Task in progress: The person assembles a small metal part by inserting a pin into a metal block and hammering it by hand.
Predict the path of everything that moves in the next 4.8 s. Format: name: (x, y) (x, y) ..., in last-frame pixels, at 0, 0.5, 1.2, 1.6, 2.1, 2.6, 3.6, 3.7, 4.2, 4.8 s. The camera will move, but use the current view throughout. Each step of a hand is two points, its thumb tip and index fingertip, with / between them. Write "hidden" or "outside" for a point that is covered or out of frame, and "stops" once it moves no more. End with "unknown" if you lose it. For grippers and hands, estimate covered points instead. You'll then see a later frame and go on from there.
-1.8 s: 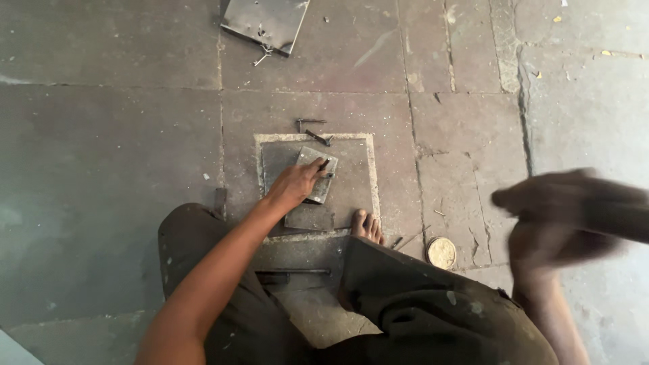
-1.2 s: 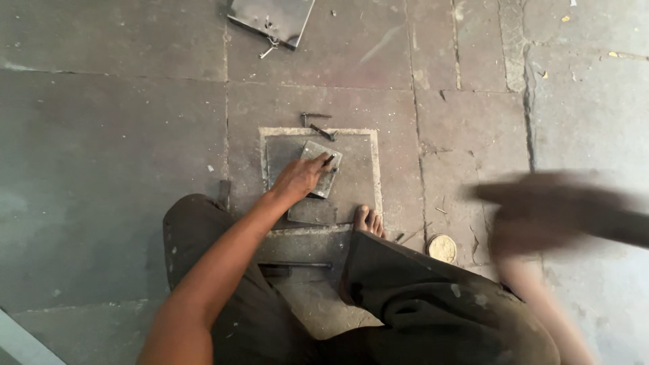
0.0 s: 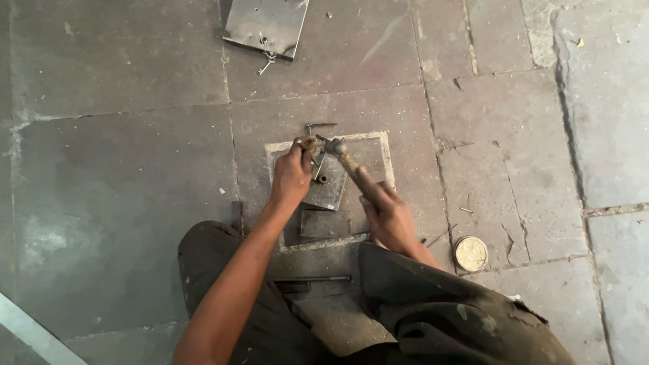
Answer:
ball-peen hammer with wooden handle: (353, 169) (363, 172) (386, 189) (381, 189) (381, 189) (381, 189) (396, 186) (432, 156) (360, 175) (360, 205)
short thick steel bar: (237, 215) (237, 215) (237, 215) (237, 215) (237, 215) (243, 212) (317, 168) (319, 167) (317, 172) (317, 133)
thin steel punch: (306, 145) (308, 143) (313, 152) (286, 211) stops
small metal latch piece with pin: (318, 167) (318, 167) (318, 166) (318, 165) (337, 180) (337, 180) (380, 209) stops
left hand: (308, 149)/(310, 141) (311, 147)/(308, 145) (317, 161)/(314, 159) (295, 262)/(295, 262) (310, 268)/(306, 270) (243, 221)/(237, 219) (328, 172)/(326, 164) (329, 173)/(325, 164) (327, 172)/(322, 164) (317, 148)/(317, 132)
right hand: (362, 201)/(361, 170) (367, 203)/(372, 171) (380, 185)/(385, 164) (319, 158)/(314, 153) (343, 186)/(338, 182) (347, 190)/(345, 181) (407, 222)/(417, 211) (439, 212)/(448, 200) (391, 214)/(403, 210) (374, 246)/(385, 241)

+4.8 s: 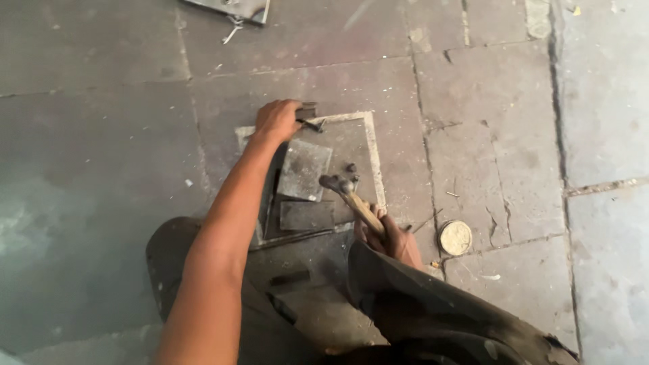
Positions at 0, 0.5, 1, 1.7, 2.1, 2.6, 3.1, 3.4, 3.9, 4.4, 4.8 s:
ball-peen hammer with wooden handle: (355, 201) (420, 195) (402, 197) (582, 240) (430, 191) (402, 203) (413, 199) (415, 198) (400, 201) (393, 192) (449, 147)
short thick steel bar: (302, 113) (303, 148) (284, 135) (303, 157) (261, 120) (283, 113) (262, 126) (274, 167) (265, 150) (259, 140) (291, 155)
small metal latch piece with pin: (312, 125) (324, 166) (361, 208) stops
small metal latch piece with pin: (298, 110) (298, 110) (298, 110) (298, 110) (298, 110) (298, 110) (278, 124) (292, 162) (286, 145) (296, 174) (296, 174)
left hand: (301, 128)/(300, 110) (316, 161)/(302, 157) (298, 152)/(287, 151) (315, 162)/(307, 149) (281, 123)/(277, 130) (288, 118)/(278, 117) (277, 133)/(264, 135) (280, 164)/(269, 160) (281, 154)/(276, 155) (283, 147)/(274, 147) (301, 159)/(298, 154)
right hand: (365, 238)/(376, 232) (397, 230)/(404, 235) (388, 227)/(403, 237) (445, 186)/(455, 181) (397, 201)/(412, 198) (388, 227)/(401, 224) (391, 228)/(405, 235) (390, 223)/(403, 231) (383, 227)/(394, 234) (385, 222)/(399, 225) (421, 194)/(440, 186)

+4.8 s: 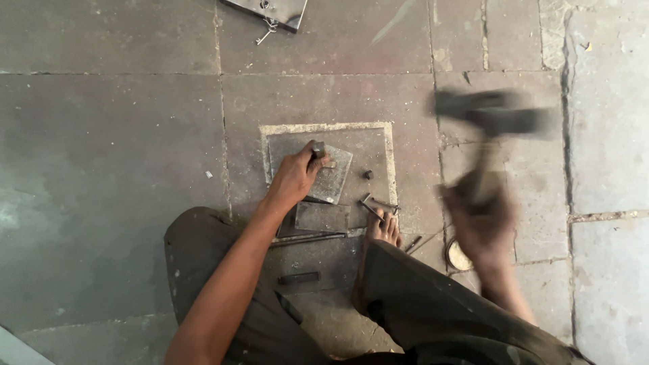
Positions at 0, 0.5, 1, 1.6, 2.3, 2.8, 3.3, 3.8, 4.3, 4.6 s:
ball-peen hammer with wooden handle: (489, 147) (361, 194) (374, 190) (410, 173) (435, 173) stops
short thick steel bar: (315, 153) (324, 164) (302, 152) (277, 173) (256, 236) hidden hidden hidden hidden hidden
small metal latch piece with pin: (371, 207) (371, 207) (371, 207) (371, 207) (372, 186) (349, 146) stops
small metal latch piece with pin: (326, 164) (326, 164) (326, 164) (326, 164) (326, 164) (326, 164) (326, 164) (326, 164) (329, 122) (331, 104)
T-handle tap wrench: hidden hidden hidden hidden hidden hidden hidden (581, 319) (399, 162) (401, 173)
left hand: (325, 158)/(322, 153) (326, 169)/(327, 157) (312, 160)/(300, 159) (287, 179)/(275, 174) (187, 208)/(188, 213) (236, 207)/(236, 207) (284, 229)/(281, 228) (90, 231)/(96, 227) (362, 104)/(343, 97) (335, 112)/(329, 100)
right hand: (444, 196)/(461, 190) (390, 216)/(394, 202) (381, 210)/(388, 199) (407, 203)/(419, 197) (371, 192)/(376, 182) unknown

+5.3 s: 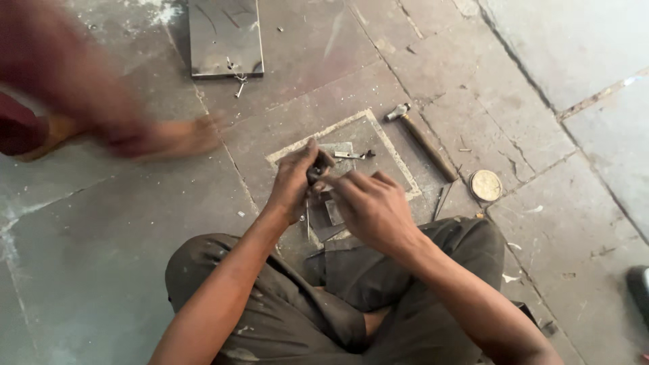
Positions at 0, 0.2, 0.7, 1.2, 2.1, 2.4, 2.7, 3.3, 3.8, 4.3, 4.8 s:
small metal latch piece with pin: (317, 169) (321, 166) (330, 161) (328, 176) (324, 198) (322, 194) (319, 190) hidden hidden hidden hidden
T-handle tap wrench: (330, 184) (324, 181) (341, 174) (341, 193) (357, 201) (357, 194) (343, 197) (343, 190) (343, 194) (347, 189) (349, 185)
left hand: (314, 143)/(329, 165) (308, 142)/(329, 163) (330, 161)/(335, 162) (335, 169)/(332, 177) (329, 167)/(325, 187) (332, 166)/(331, 186) (317, 162)/(319, 183) (333, 167)/(326, 178) (334, 171)/(325, 175) (336, 169)/(328, 169) (328, 156)/(323, 167)
right hand: (335, 194)/(324, 176) (340, 196)/(331, 178) (332, 196)/(331, 172) (345, 200)/(340, 180) (385, 200)/(389, 181) (373, 185)/(363, 181) (361, 194)/(356, 183) (361, 185)/(356, 175) (361, 177)/(345, 189) (357, 186)/(354, 175) (363, 178)/(357, 168)

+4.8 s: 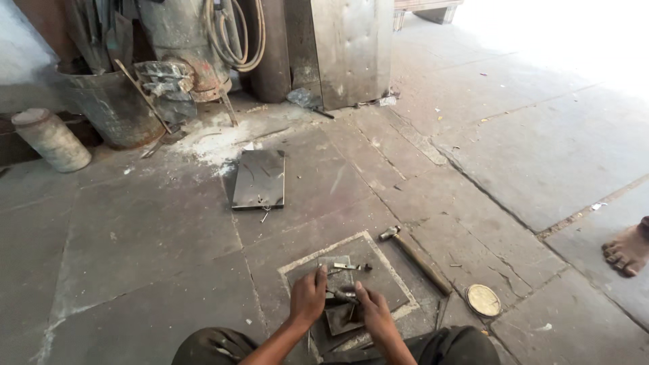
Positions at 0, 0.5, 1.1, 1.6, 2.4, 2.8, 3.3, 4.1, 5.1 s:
T-handle tap wrench: (344, 296) (341, 299) (323, 284) (313, 274) (324, 273) (329, 282) (338, 299) (323, 276) (330, 278)
left hand: (323, 268)/(321, 280) (321, 265)/(319, 281) (307, 261)/(310, 280) (296, 252)/(299, 276) (301, 257)/(304, 279) (306, 259)/(309, 278) (328, 269)/(327, 287) (306, 252)/(305, 272) (312, 254)/(312, 267)
right hand: (355, 288)/(351, 280) (354, 291)/(353, 281) (339, 289)/(347, 269) (326, 285)/(327, 258) (334, 288)/(337, 264) (346, 267)/(339, 261) (346, 269)/(336, 262) (342, 280)/(335, 275) (337, 279)/(335, 271)

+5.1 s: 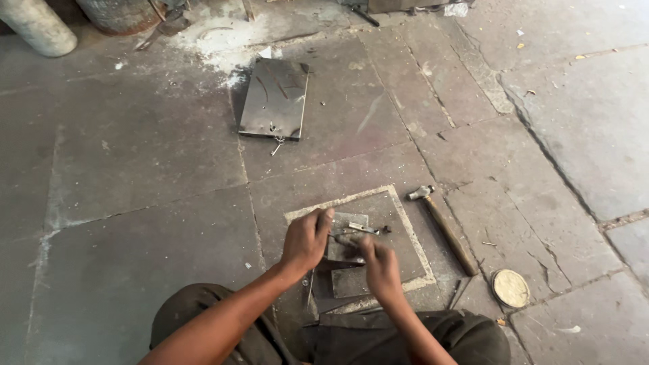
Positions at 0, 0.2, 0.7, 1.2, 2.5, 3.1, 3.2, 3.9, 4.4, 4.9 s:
small metal latch piece with pin: hidden hidden (325, 226) hidden (324, 240) (326, 236) (326, 235) (327, 231) (332, 221) (327, 224)
left hand: (331, 214)/(329, 225) (327, 207)/(329, 226) (324, 205)/(325, 229) (321, 210)/(325, 234) (329, 220)/(328, 240) (328, 208)/(324, 233) (337, 212)/(330, 237) (331, 208)/(330, 228) (343, 211)/(334, 229) (346, 224)/(330, 231)
right hand: (356, 245)/(354, 232) (364, 246)/(369, 226) (362, 251)/(366, 229) (354, 261)/(362, 230) (364, 240)/(349, 244) (365, 249)/(344, 244) (355, 256)/(346, 240) (369, 243)/(362, 233) (379, 237)/(365, 233) (369, 255)/(370, 231)

